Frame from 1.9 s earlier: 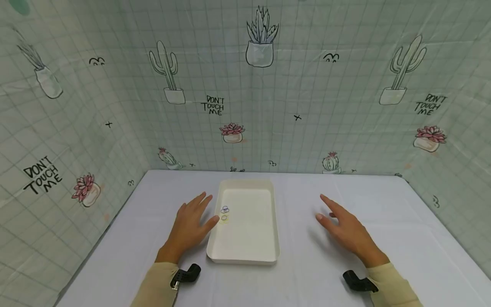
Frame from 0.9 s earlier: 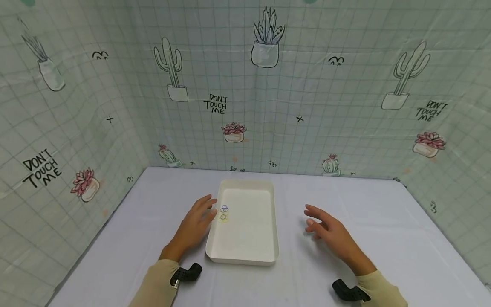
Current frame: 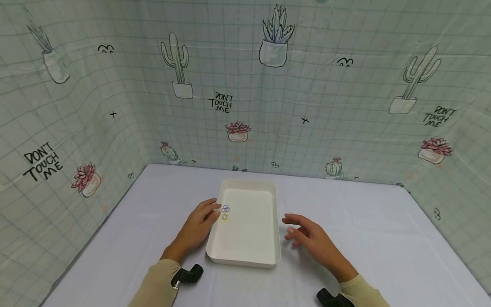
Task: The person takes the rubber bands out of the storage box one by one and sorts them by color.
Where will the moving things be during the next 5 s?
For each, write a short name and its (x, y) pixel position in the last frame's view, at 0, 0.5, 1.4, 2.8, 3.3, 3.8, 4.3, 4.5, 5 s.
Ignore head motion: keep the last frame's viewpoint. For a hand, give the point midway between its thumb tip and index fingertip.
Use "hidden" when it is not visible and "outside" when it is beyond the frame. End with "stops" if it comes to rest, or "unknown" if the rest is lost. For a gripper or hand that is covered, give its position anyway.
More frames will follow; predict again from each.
right hand: (287, 221) (283, 212) (266, 194) (234, 203) (231, 205) (230, 206) (231, 206) (232, 204) (234, 198)

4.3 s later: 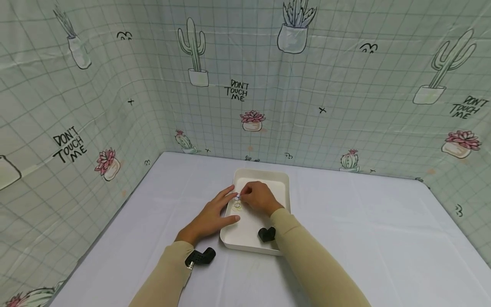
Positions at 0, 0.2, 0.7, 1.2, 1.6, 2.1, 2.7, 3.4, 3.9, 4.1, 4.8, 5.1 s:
purple rubber band: (239, 196) (241, 195) (245, 190) (246, 187) (251, 187) (271, 193) (284, 190) (318, 193) (319, 196) (314, 195) (305, 195) (304, 195)
right hand: (244, 196) (245, 194) (247, 188) (248, 186) (254, 185) (273, 190) (286, 187) (321, 190) (321, 193) (317, 193) (307, 192) (307, 193)

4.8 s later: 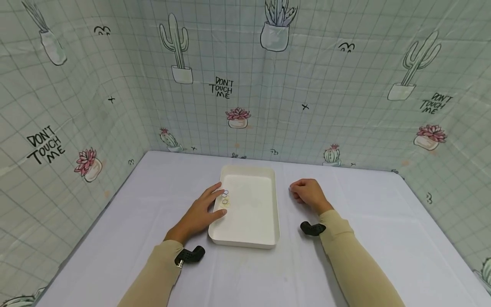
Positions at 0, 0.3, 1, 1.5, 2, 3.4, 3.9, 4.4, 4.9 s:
right hand: (293, 187) (292, 188) (291, 188) (292, 188) (294, 187) (274, 180) (260, 180) (248, 184) (239, 187)

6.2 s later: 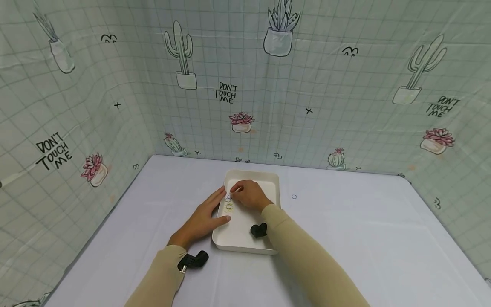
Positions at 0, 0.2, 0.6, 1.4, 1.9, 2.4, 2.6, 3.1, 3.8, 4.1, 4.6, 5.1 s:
purple rubber band: (230, 195) (230, 195) (230, 195) (234, 193) (240, 187) (250, 187) (253, 188) (263, 187) (283, 191) (290, 192) (298, 193) (307, 194)
right hand: (234, 193) (233, 194) (232, 195) (237, 193) (242, 185) (250, 185) (255, 188) (265, 184) (284, 188) (291, 189) (299, 189) (309, 190)

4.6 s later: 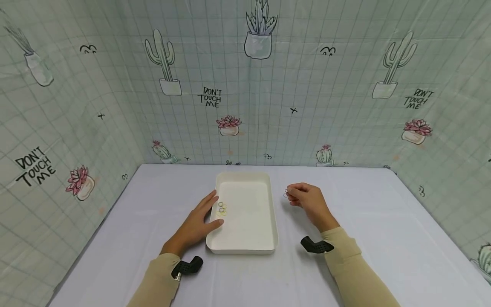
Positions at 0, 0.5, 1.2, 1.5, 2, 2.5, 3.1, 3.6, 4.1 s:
purple rubber band: (287, 191) (296, 191) (301, 193) (298, 194) (293, 195) stops
right hand: (289, 188) (299, 188) (303, 191) (299, 191) (294, 190) (293, 190) (293, 192) (294, 192) (302, 187)

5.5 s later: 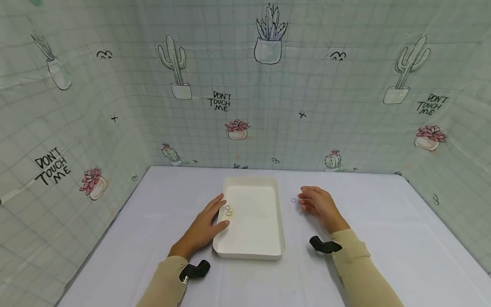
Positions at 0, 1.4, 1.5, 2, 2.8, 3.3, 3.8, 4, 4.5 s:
right hand: (303, 189) (279, 192) (276, 192) (265, 188) (249, 191) (241, 195) (235, 201) (232, 201) (231, 202)

